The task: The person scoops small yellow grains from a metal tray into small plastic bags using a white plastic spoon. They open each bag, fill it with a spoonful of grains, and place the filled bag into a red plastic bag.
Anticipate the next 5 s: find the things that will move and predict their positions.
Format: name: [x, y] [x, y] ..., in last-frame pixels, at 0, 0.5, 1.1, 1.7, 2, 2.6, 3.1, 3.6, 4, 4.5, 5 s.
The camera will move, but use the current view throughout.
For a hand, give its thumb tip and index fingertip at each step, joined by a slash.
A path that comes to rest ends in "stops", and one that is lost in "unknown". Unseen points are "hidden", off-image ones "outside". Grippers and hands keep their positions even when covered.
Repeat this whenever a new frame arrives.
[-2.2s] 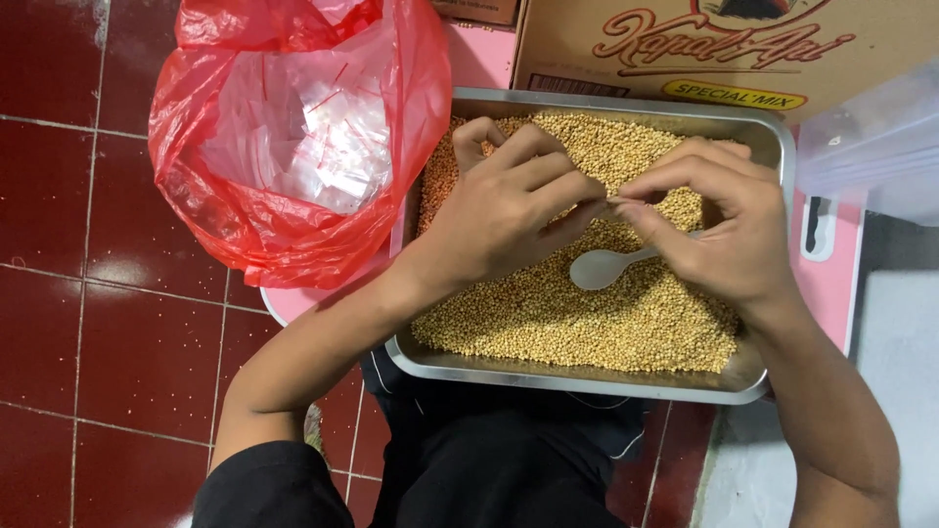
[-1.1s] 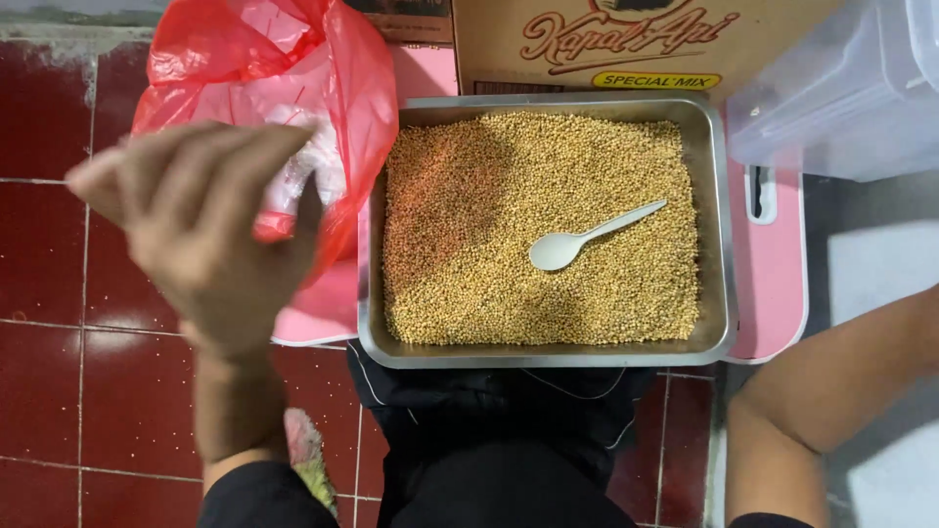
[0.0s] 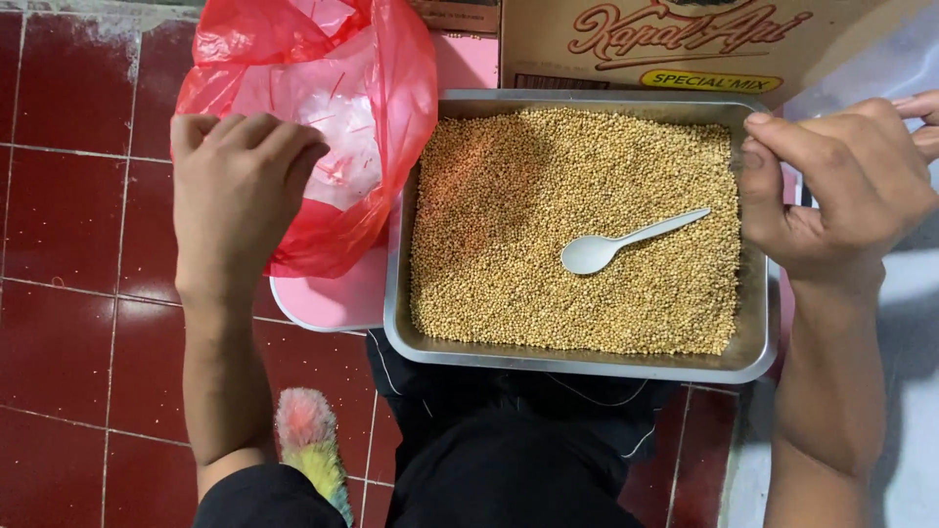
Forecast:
white plastic spoon: [622, 242] [622, 242] [622, 242] [622, 242] [622, 242] [622, 242] [622, 242] [618, 243] [610, 145] [533, 235] [637, 213]
small clear zip bag: hidden [532, 174] [604, 168] [620, 206] [603, 184] [601, 189] [588, 208] [573, 164] [552, 136] [552, 141] [559, 161]
left hand: [328, 148]/[312, 142] [531, 186]/[523, 168] [600, 173]/[605, 153] [613, 224]/[601, 195] [606, 203]/[598, 169] [603, 194]/[593, 150] [610, 231]/[609, 193] [586, 207]/[603, 136] [569, 177]/[564, 115] [574, 178]/[573, 105] [562, 194]/[555, 153]
right hand: [756, 134]/[756, 122] [641, 214]/[641, 164] [603, 179]/[617, 162] [640, 166]/[628, 204] [646, 194]/[622, 179] [600, 188]/[593, 224] [601, 222]/[578, 233] [636, 257]/[636, 236] [645, 151]/[622, 146] [546, 234]/[531, 243] [692, 197]/[662, 205]

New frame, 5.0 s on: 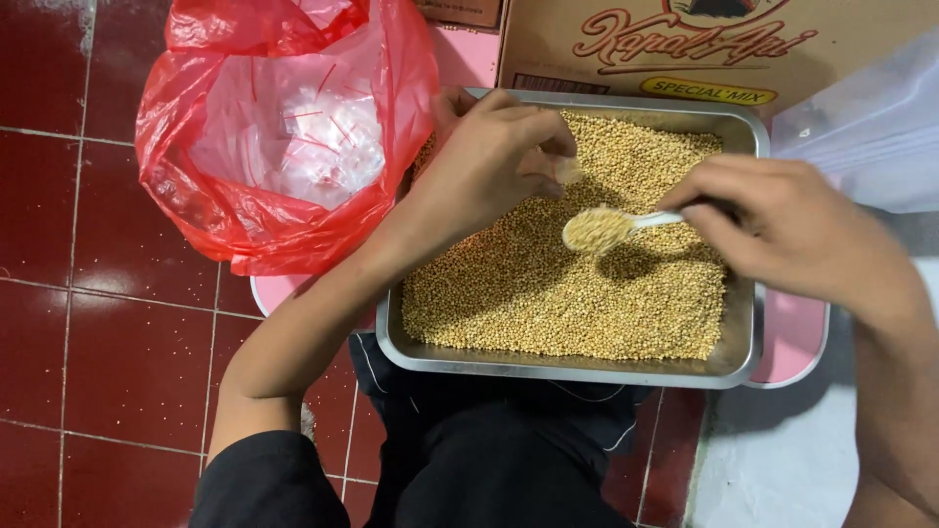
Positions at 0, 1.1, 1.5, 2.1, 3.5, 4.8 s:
white plastic spoon: [638, 221] [653, 173] [653, 173] [657, 172] [588, 256] [588, 256]
small clear zip bag: [562, 167] [574, 183] [573, 185] [571, 186] [594, 153] [877, 161]
left hand: [563, 200]/[559, 159] [581, 216]/[585, 175] [578, 216]/[579, 178] [575, 221]/[576, 176] [581, 173]/[594, 72] [486, 141]/[496, 119]
right hand: [691, 208]/[661, 213] [722, 157]/[689, 154] [712, 164]/[692, 151] [700, 170]/[703, 151] [583, 156]/[589, 153] [892, 170]/[850, 184]

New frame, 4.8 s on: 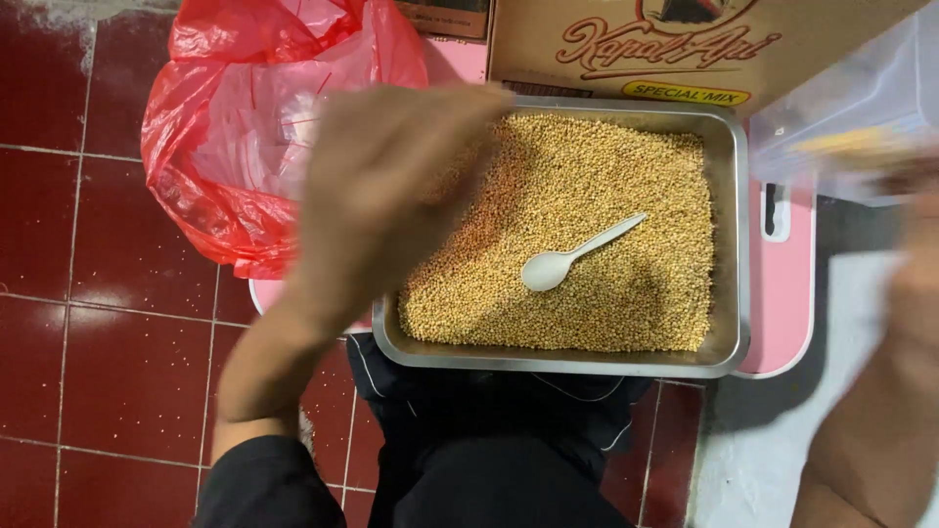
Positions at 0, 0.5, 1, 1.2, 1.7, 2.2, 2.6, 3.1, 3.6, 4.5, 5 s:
small clear zip bag: hidden hidden hidden hidden [276, 125] [557, 219] [566, 181] [593, 194] [587, 194] [566, 197] [570, 178]
left hand: [477, 130]/[487, 106] [342, 189]/[329, 144] [321, 162]/[285, 89] [329, 136]/[300, 98] [333, 143]/[298, 116] [556, 214]/[520, 198] [588, 167]/[572, 161] [594, 222]/[577, 207] [590, 225]/[585, 196] [591, 252]/[586, 164] [592, 218]/[602, 151]

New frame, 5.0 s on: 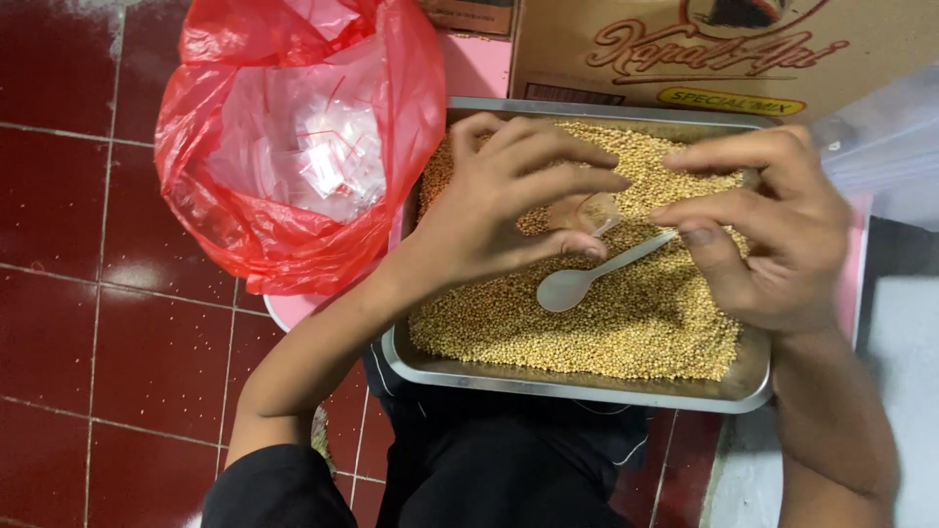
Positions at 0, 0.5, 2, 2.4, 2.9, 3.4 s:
white plastic spoon: [596, 273] [617, 250] [676, 237] [674, 224] [677, 223] [724, 221]
small clear zip bag: [585, 214] [565, 190] [584, 238] [584, 233] [583, 232] [591, 226]
left hand: [607, 257]/[621, 188] [592, 220]/[592, 144] [594, 282]/[597, 232] [597, 275]/[591, 231] [599, 281]/[590, 223] [599, 266]/[606, 207]
right hand: [674, 231]/[644, 221] [641, 256]/[633, 236] [726, 251]/[719, 226] [717, 235]/[714, 207] [711, 232]/[719, 198] [765, 249]/[765, 212]

